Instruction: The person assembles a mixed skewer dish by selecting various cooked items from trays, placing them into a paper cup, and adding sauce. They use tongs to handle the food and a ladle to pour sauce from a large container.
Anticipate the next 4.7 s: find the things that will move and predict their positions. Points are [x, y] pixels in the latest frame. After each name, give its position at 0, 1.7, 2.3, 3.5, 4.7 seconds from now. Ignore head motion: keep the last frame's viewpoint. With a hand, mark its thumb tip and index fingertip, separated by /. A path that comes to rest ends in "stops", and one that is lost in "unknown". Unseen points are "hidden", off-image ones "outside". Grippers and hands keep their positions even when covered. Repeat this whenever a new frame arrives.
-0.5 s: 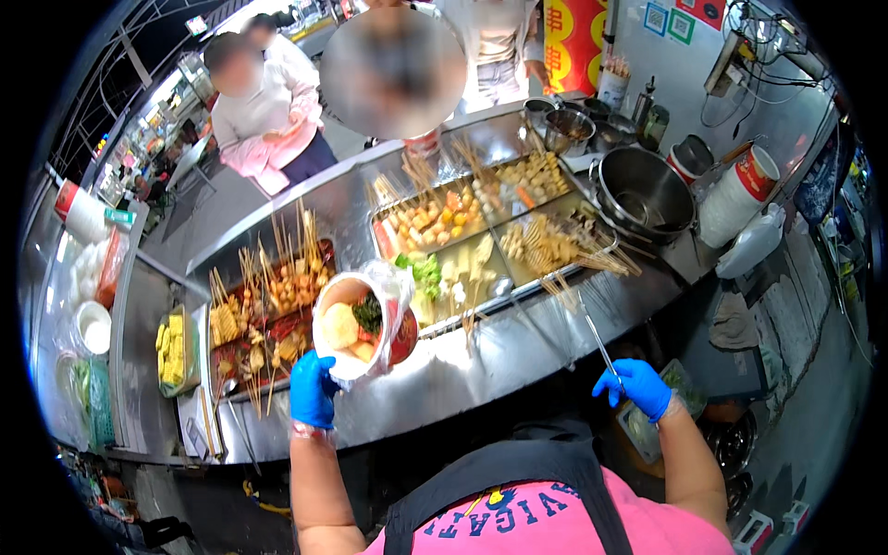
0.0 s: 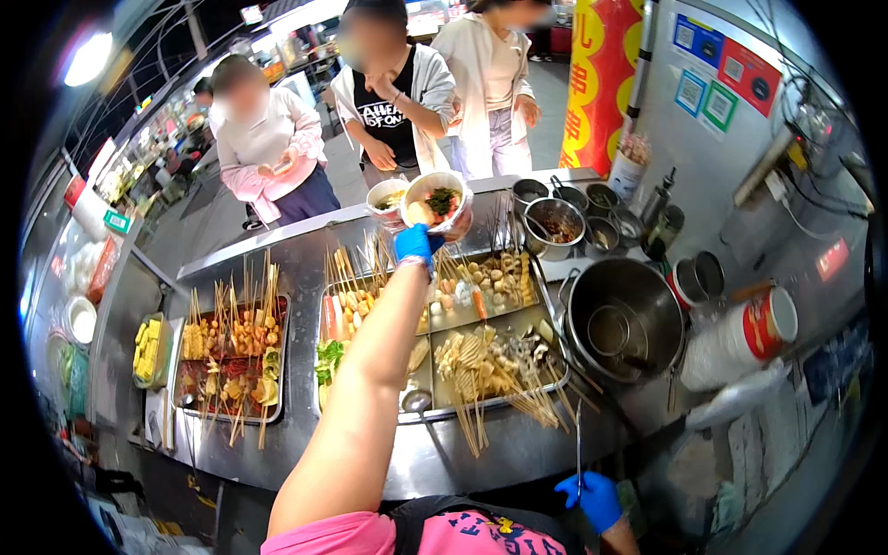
red paper cup with food, greens and a round slice: [436, 205] [478, 195] [478, 195] hidden hidden
red paper cup with sausages and greens: [388, 203] [391, 191] [369, 205] [269, 553] hidden
metal tongs: [579, 447] [576, 436] [548, 466] hidden hidden
left hand: [420, 226]/[420, 227] [380, 199]/[386, 205] [332, 233]/[340, 232] outside/[273, 542] unknown
right hand: [565, 487]/[563, 490] [560, 470]/[567, 473] [570, 486]/[576, 479] [302, 529]/[298, 517] outside

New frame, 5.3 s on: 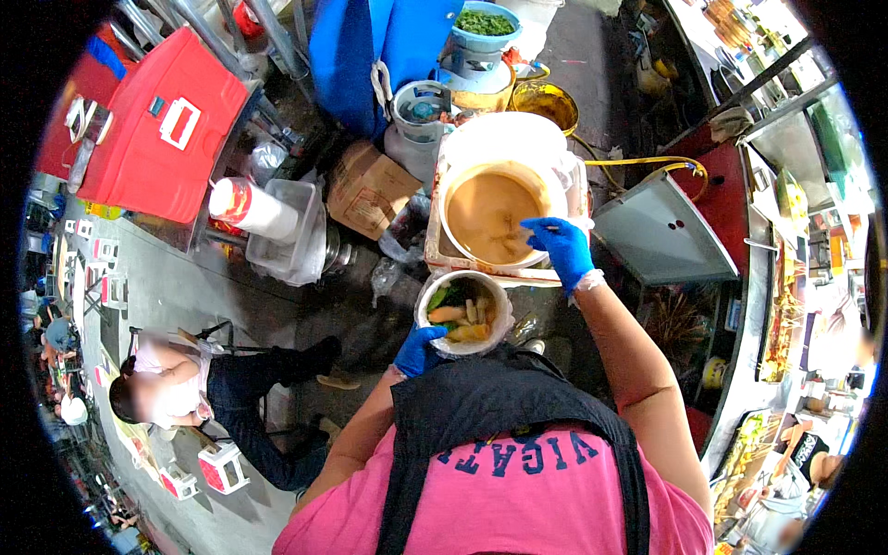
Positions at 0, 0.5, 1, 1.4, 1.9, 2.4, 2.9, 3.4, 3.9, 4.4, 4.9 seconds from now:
long-handled metal sauce ladle: [519, 232] [506, 222] [537, 231] [519, 215] [509, 224] [523, 245] [510, 330] [534, 259] [506, 232] [534, 255] [529, 335]
right hand: [537, 230]/[528, 225] [525, 231]/[515, 221] [542, 246]/[537, 240] [534, 222]/[524, 211] [566, 220]/[553, 216] [613, 253]/[599, 245] [569, 404]/[548, 381] [605, 271]/[594, 262] [549, 231]/[539, 224] [615, 266]/[603, 257] [578, 403]/[561, 384]

